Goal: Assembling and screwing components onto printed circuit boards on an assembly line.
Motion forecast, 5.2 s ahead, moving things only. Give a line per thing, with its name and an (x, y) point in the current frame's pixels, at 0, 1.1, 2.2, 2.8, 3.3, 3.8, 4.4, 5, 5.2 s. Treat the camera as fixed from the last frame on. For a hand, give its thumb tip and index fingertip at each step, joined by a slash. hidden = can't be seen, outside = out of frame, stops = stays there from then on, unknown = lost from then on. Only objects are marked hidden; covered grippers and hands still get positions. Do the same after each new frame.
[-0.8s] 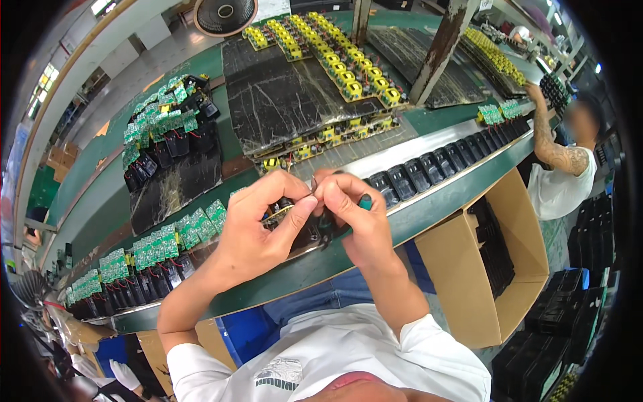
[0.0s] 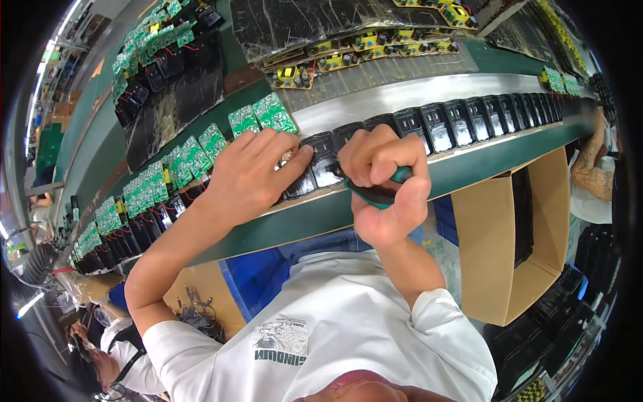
green-handled pliers: (374, 187) (344, 152) (367, 197) (367, 185) (348, 167) (365, 172) (474, 186) (445, 127) (424, 122)
green circuit board with yellow transformer: (273, 115) (272, 113) (271, 113) (271, 113) (269, 112) (310, 99) stops
green circuit board with yellow transformer: hidden hidden hidden hidden hidden hidden outside (335, 67) (320, 94)
left hand: (295, 164)/(306, 150) (302, 165)/(306, 154) (309, 150)/(310, 149) (310, 150)/(309, 147) (312, 148)/(310, 148) (315, 103)/(318, 86) outside (349, 87)/outside (349, 135)/(414, 24)
right hand: (403, 173)/(373, 175) (359, 124)/(349, 133) (407, 204)/(385, 184) (403, 188)/(379, 166) (365, 161)/(353, 148) (377, 168)/(357, 160) (500, 205)/(475, 168) (391, 108)/(408, 52) (377, 121)/(385, 95)

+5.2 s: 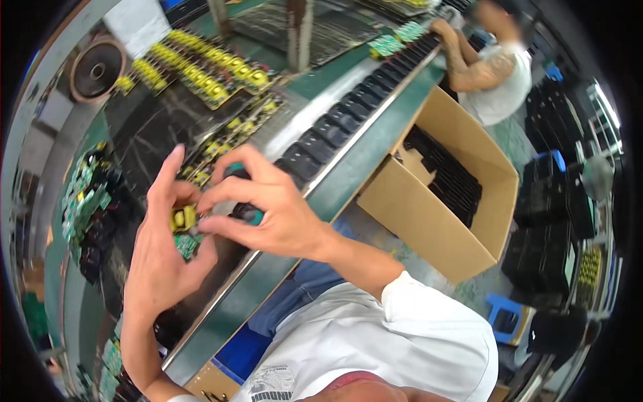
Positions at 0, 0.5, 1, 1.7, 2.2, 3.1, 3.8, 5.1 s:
green-handled pliers: (244, 197) (264, 204) (251, 219) (258, 239) (247, 234) (266, 248) (267, 245) (249, 224)
green circuit board with yellow transformer: (185, 218) (220, 260) (164, 262) (178, 224) (178, 225) (172, 228) (177, 224) (199, 207)
left hand: (206, 236)/(187, 156) (234, 250)/(239, 230) (225, 245)/(221, 236) (223, 248)/(228, 233) (226, 247)/(228, 232) (227, 242)/(225, 239) (231, 233)/(228, 233) (219, 174)/(210, 156)
right hand: (216, 218)/(207, 201) (225, 236)/(227, 230) (248, 189)/(224, 182) (270, 228)/(257, 231) (255, 219)/(247, 221) (290, 238)/(271, 233) (291, 238)/(271, 230) (258, 206)/(245, 209)

